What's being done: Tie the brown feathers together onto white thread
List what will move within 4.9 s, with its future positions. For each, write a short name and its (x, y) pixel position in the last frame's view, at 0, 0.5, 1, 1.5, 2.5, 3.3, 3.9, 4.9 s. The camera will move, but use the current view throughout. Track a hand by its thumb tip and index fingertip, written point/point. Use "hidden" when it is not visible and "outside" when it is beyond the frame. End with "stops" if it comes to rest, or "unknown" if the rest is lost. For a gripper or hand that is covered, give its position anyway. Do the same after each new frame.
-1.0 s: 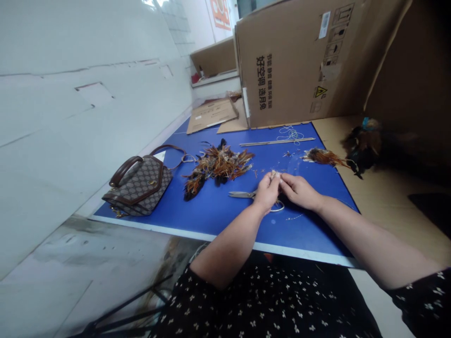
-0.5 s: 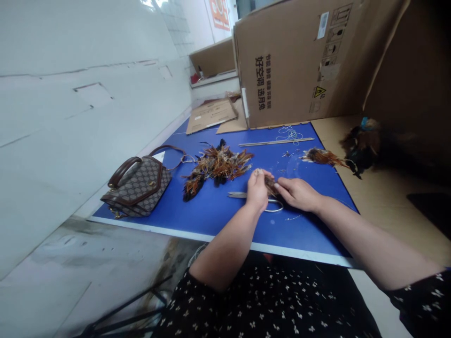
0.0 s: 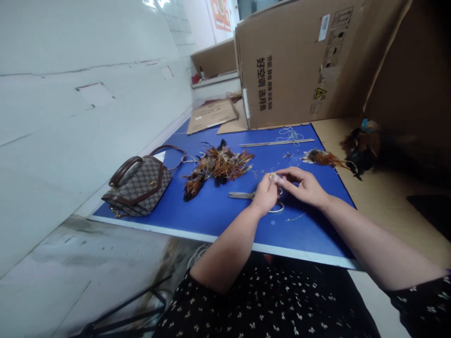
small brown feather bundle: (276, 183) (279, 187) (277, 189) (278, 191) (277, 197) (276, 193) (277, 196) (276, 191)

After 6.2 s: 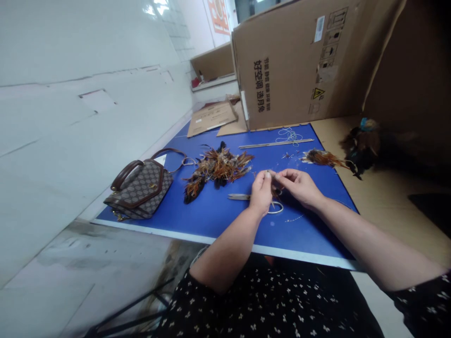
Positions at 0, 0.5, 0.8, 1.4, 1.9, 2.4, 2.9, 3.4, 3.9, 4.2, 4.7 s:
small brown feather bundle: (272, 184) (273, 184) (275, 184) (276, 187) (278, 193) (271, 183) (276, 186) (283, 185) (278, 185) (271, 175) (260, 171)
right hand: (275, 175)/(278, 181) (274, 178)/(277, 181) (274, 177)/(280, 183) (279, 179)/(279, 177) (281, 181)/(275, 177) (271, 189)/(267, 168) (277, 183)/(273, 188) (285, 185)/(289, 195) (281, 185)/(283, 194) (287, 177)/(289, 187) (289, 171)/(290, 175)

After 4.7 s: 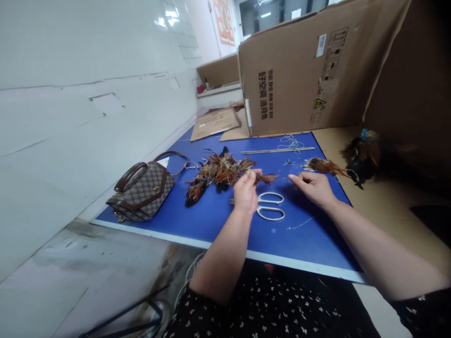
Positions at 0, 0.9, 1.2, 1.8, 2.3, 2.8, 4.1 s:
small brown feather bundle: (262, 177) (277, 197) (276, 198) (264, 187) (264, 188) (265, 188) (270, 190)
left hand: (254, 171)/(257, 171) (280, 185)/(281, 191) (281, 186)/(281, 192) (264, 174)/(265, 175) (263, 174)/(266, 175) (265, 175)/(267, 176) (271, 177)/(274, 179)
right hand: (290, 178)/(291, 182) (285, 188)/(274, 176) (285, 189)/(275, 175) (297, 169)/(291, 166) (291, 171)/(287, 167) (317, 192)/(308, 193) (308, 174)/(312, 176)

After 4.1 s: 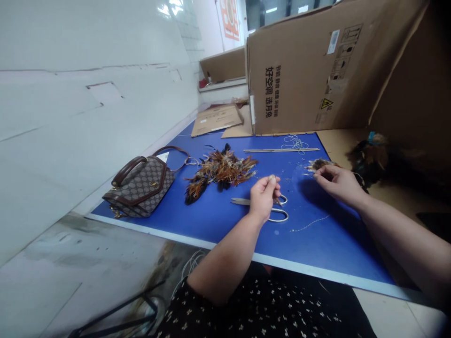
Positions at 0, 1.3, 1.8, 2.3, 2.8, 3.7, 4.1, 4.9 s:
small brown feather bundle: (275, 192) (281, 189) (287, 192) (284, 192) (281, 193) (280, 197) (280, 201) (282, 208)
left hand: (277, 178)/(278, 180) (282, 183)/(285, 184) (287, 184)/(290, 185) (281, 182)/(282, 185) (284, 182)/(283, 183) (285, 185)/(285, 186) (289, 187)/(288, 191) (291, 190)/(288, 197)
right hand: (314, 176)/(317, 178) (285, 189)/(288, 193) (287, 188)/(292, 195) (287, 187)/(290, 194) (283, 189)/(284, 192) (283, 190)/(288, 190) (289, 188)/(287, 187) (291, 190)/(283, 185)

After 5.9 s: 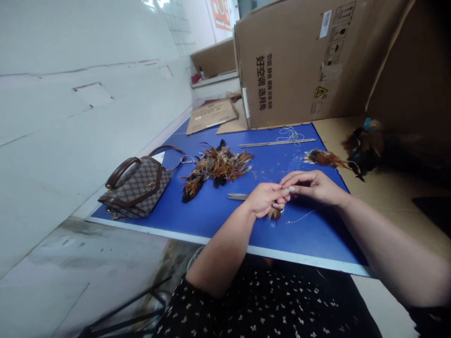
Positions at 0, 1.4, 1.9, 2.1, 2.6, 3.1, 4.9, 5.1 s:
small brown feather bundle: (278, 207) (277, 201) (277, 202) (276, 199) (265, 180) (266, 179) (274, 181) (276, 183)
length of white thread: (300, 219) (300, 219) (300, 219) (300, 219) (295, 220) (285, 184) (314, 205) (292, 198)
left hand: (293, 192)/(289, 196) (287, 184)/(284, 190) (290, 189)/(286, 196) (286, 184)/(283, 192) (269, 171)/(270, 173) (270, 172)/(272, 173) (277, 175)/(280, 178) (280, 177)/(282, 180)
right hand: (292, 190)/(286, 190) (286, 185)/(279, 179) (288, 186)/(283, 186) (284, 184)/(277, 181) (292, 215)/(292, 211) (292, 194)/(287, 190) unknown

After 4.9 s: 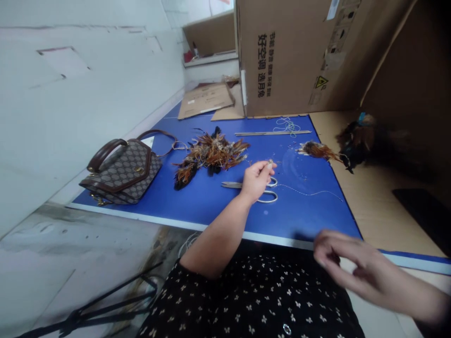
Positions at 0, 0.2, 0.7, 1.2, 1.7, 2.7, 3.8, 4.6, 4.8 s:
length of white thread: (309, 193) (288, 186) (305, 194) (306, 194) (285, 162) (279, 169) (282, 172) (282, 177) (281, 173)
left hand: (274, 164)/(276, 167) (277, 166)/(278, 170) (275, 166)/(278, 168) (275, 165)/(277, 168) (274, 164)/(275, 168) (280, 170)/(276, 178) (276, 166)/(279, 170) (277, 170)/(278, 174) unknown

